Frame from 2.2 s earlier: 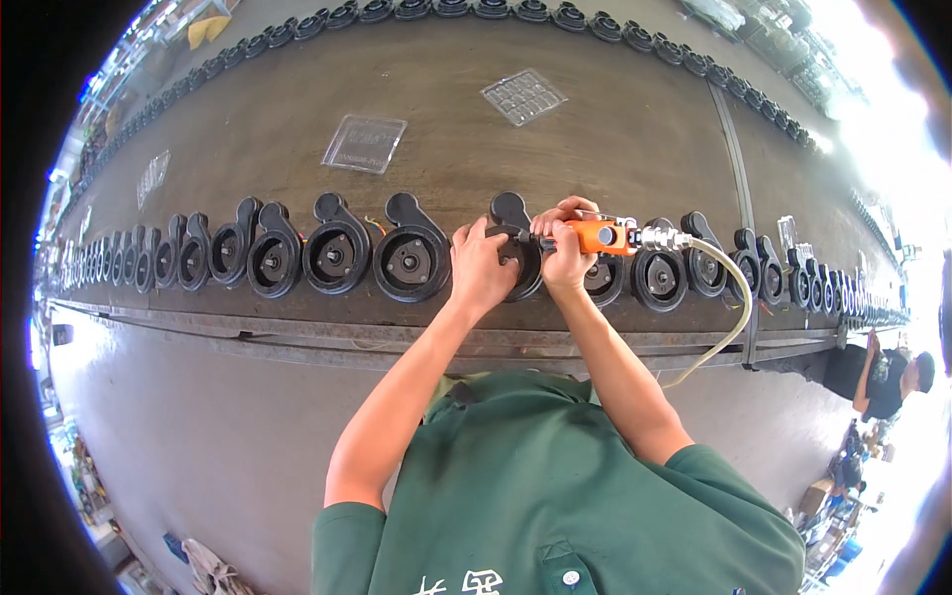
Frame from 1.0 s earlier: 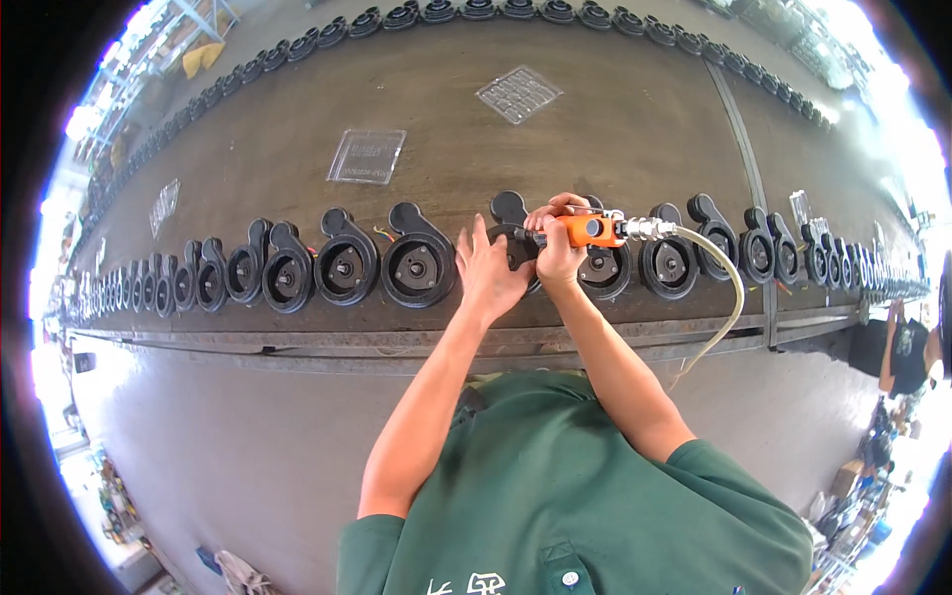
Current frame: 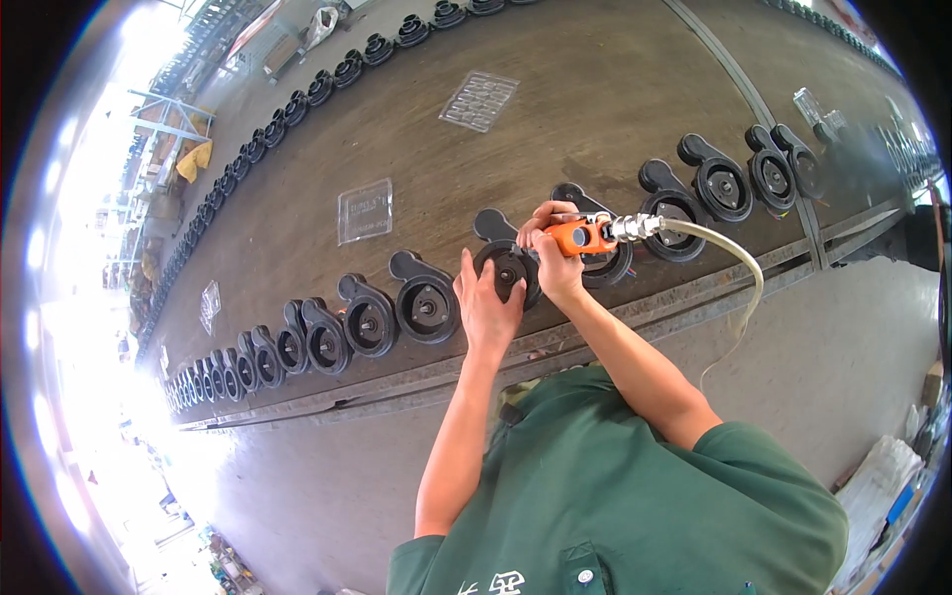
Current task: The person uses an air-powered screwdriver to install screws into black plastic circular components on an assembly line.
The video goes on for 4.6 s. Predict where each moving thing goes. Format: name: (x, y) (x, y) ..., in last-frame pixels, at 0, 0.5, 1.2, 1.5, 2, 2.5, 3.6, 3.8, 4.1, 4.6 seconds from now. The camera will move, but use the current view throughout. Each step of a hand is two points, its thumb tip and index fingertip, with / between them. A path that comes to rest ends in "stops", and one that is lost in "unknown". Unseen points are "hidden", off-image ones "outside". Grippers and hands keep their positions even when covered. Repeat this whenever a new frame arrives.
orange pneumatic screwdriver: (579, 237) (556, 239) (566, 225) (575, 230) (588, 231) (553, 246) (562, 222) (560, 219) (564, 217) (548, 217)
right hand: (535, 233)/(540, 214) (512, 238)/(515, 218) (522, 224)/(528, 204) (531, 225)/(536, 207) (544, 226)/(548, 209) (512, 243)/(514, 223) (518, 224)/(521, 205) (519, 223)/(521, 205) (523, 219)/(524, 202) (507, 223)/(510, 205)

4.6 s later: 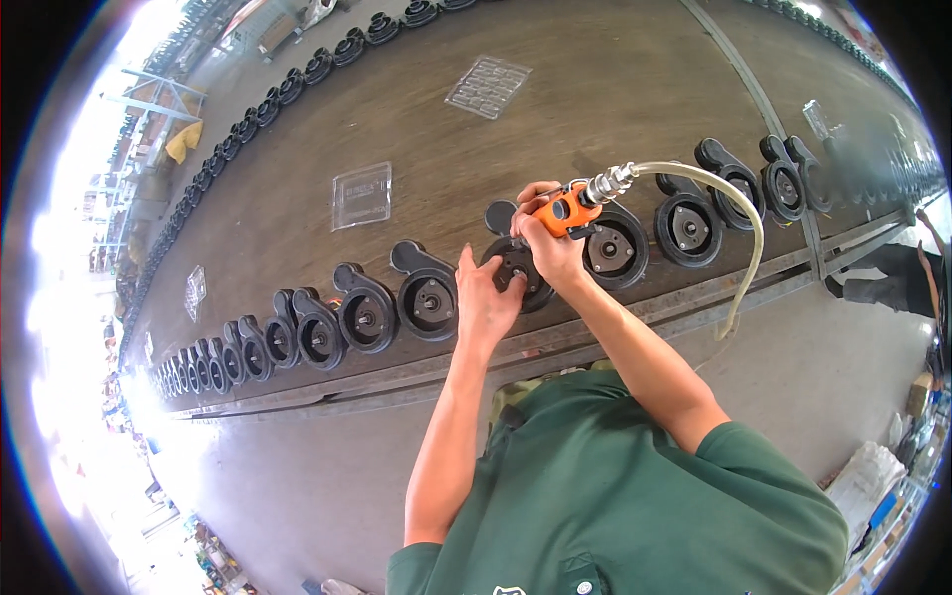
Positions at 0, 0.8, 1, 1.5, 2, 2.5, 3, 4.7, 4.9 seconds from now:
orange pneumatic screwdriver: (565, 213) (574, 219) (574, 218) (560, 230) (594, 233) (602, 244) (595, 254) (645, 258) (643, 259)
left hand: (520, 280)/(501, 255) (521, 281)/(508, 252) (522, 284)/(509, 251) (524, 278)/(513, 242) (527, 275)/(498, 248) (521, 276)/(498, 247) (517, 277)/(480, 246) (522, 282)/(519, 273) (522, 284)/(519, 275)
right hand: (521, 216)/(525, 198) (525, 222)/(529, 202) (526, 220)/(530, 201) (514, 229)/(518, 211) (548, 223)/(556, 205) (558, 229)/(565, 210) (551, 240)/(559, 223) (590, 250)/(596, 227) (590, 252)/(596, 228)

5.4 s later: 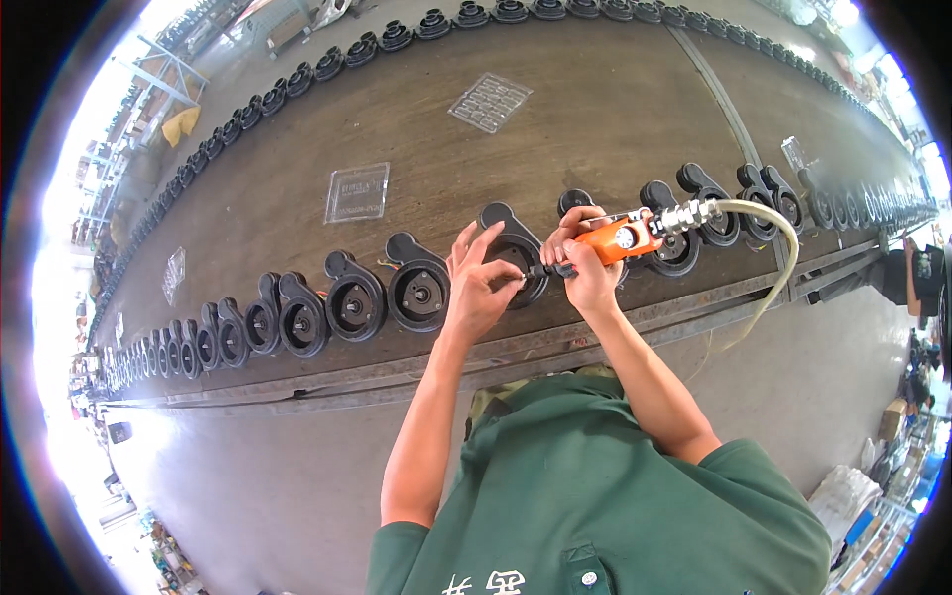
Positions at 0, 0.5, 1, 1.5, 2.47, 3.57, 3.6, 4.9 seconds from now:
orange pneumatic screwdriver: (613, 241) (580, 231) (578, 226) (585, 221) (579, 214) (551, 197) (552, 199) (599, 216)
left hand: (517, 283)/(517, 277) (498, 257)/(492, 239) (506, 255)/(489, 249) (506, 253)/(488, 251) (511, 251)/(488, 252) (510, 251)/(487, 255) (510, 252)/(487, 255) (490, 279)/(483, 273)
right hand: (566, 243)/(567, 221) (534, 229)/(536, 210) (533, 230)/(533, 209) (541, 225)/(541, 205) (536, 219)/(535, 200) (515, 215)/(516, 201) (513, 215)/(516, 201) (552, 222)/(556, 203)

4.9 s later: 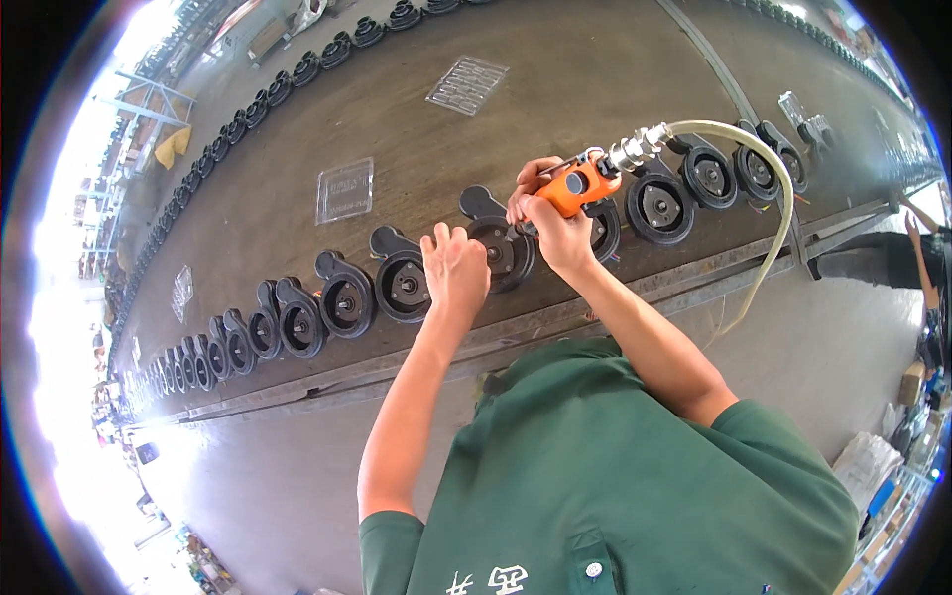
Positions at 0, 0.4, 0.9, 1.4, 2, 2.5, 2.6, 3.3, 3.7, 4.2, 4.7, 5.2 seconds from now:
orange pneumatic screwdriver: (573, 187) (581, 186) (589, 201) (619, 222) (627, 217) (624, 219) (621, 217) (552, 220) (525, 223) (488, 211) (529, 202) (554, 226)
black circular plastic component: (497, 251) (496, 250) (493, 252) (478, 242) (494, 249) (494, 249) (494, 249) (494, 249) (491, 252) (508, 247) (501, 246) (497, 249)
small metal screw: hidden hidden hidden hidden (472, 241) (498, 263) (495, 263) (487, 258) hidden hidden hidden hidden
left hand: (476, 263)/(468, 258) (469, 247)/(469, 242) (473, 239)/(471, 239) (466, 231)/(463, 228) (469, 244)/(468, 238) (497, 267)/(487, 263) (496, 270)/(486, 263) (491, 271)/(481, 260) (493, 278)/(477, 266) (506, 258)/(490, 246) (498, 260)/(486, 245) (499, 262)/(486, 244)
right hand: (523, 199)/(525, 180) (532, 196)/(534, 177) (541, 210)/(550, 192) (576, 222)/(584, 207) (575, 219)/(580, 199) (564, 217)/(567, 196) (560, 216)/(562, 195) (502, 230)/(500, 209) (479, 234)/(478, 217) (461, 235)/(454, 223) (492, 226)/(482, 206) (515, 241)/(510, 219)

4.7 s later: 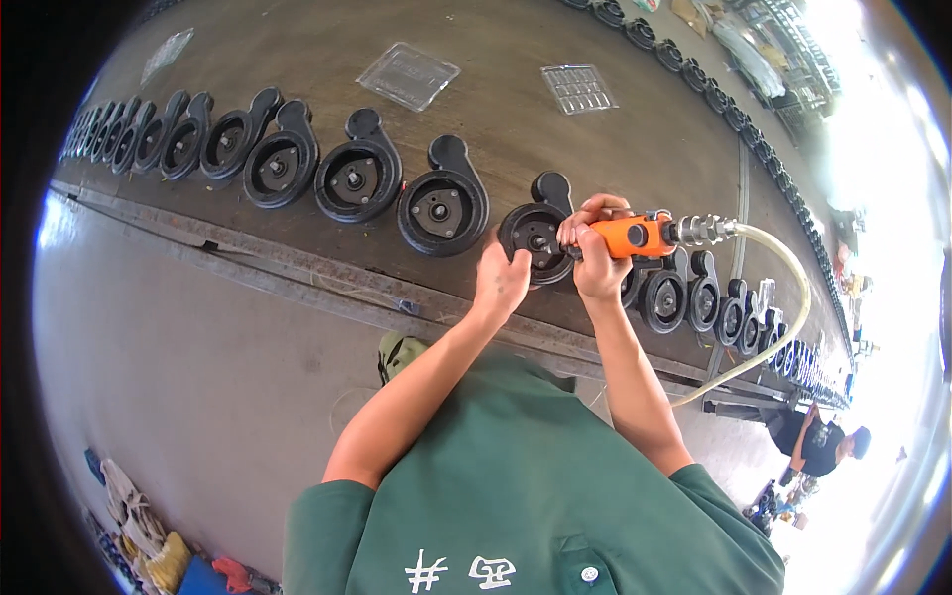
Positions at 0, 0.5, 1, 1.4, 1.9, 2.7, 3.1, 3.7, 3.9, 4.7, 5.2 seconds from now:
orange pneumatic screwdriver: (631, 237) (625, 266) (614, 278) (618, 265) (707, 346) (711, 331) (682, 296) (695, 264) (691, 264) (682, 250) (678, 241)
black circular plastic component: (623, 278) (623, 278) (623, 278) (623, 278) (623, 278) (610, 273) stops
left hand: (520, 248)/(513, 227) (522, 252)/(515, 227) (520, 251)/(512, 227) (516, 252)/(513, 230) (592, 290)/(590, 270) (581, 283)/(607, 252) (583, 287)/(584, 257) stops
right hand: (581, 227)/(588, 206) (583, 252)/(592, 232) (569, 262)/(579, 249) (573, 252)/(583, 229) (686, 317)/(698, 304) (691, 303)/(703, 292) (659, 277)/(668, 265) (668, 245)/(675, 233) (665, 245)/(671, 233) (652, 238)/(662, 228) (646, 231)/(654, 223)

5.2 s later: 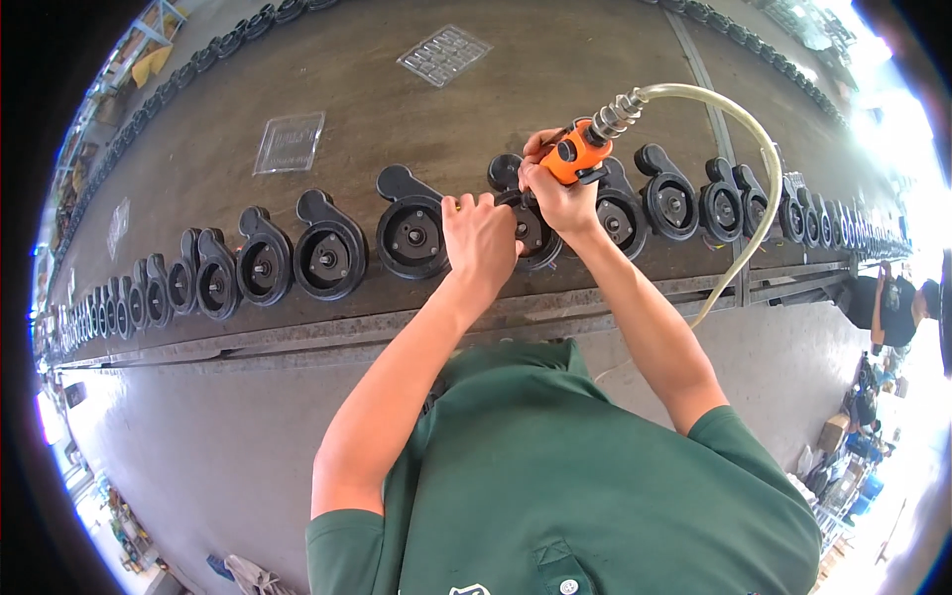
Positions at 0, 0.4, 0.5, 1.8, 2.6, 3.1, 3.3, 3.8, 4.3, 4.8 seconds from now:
orange pneumatic screwdriver: (573, 155) (567, 157) (559, 154) (619, 202) (595, 216) (604, 170) (597, 173) (589, 170) (569, 177) (553, 188)
left hand: (514, 244)/(498, 228) (511, 243)/(494, 227) (511, 243)/(494, 226) (514, 242)/(500, 222) (513, 242)/(502, 220) (519, 264)/(495, 260) (509, 240)/(495, 229) (510, 241)/(492, 226) stops
right hand: (525, 166)/(531, 152) (522, 163)/(525, 149) (522, 167)/(522, 156) (568, 205)/(569, 186) (546, 218)/(546, 194) (554, 173)/(555, 153) (548, 177)/(549, 160) (534, 177)/(535, 153) (520, 188)/(518, 166) (501, 201)/(501, 183)

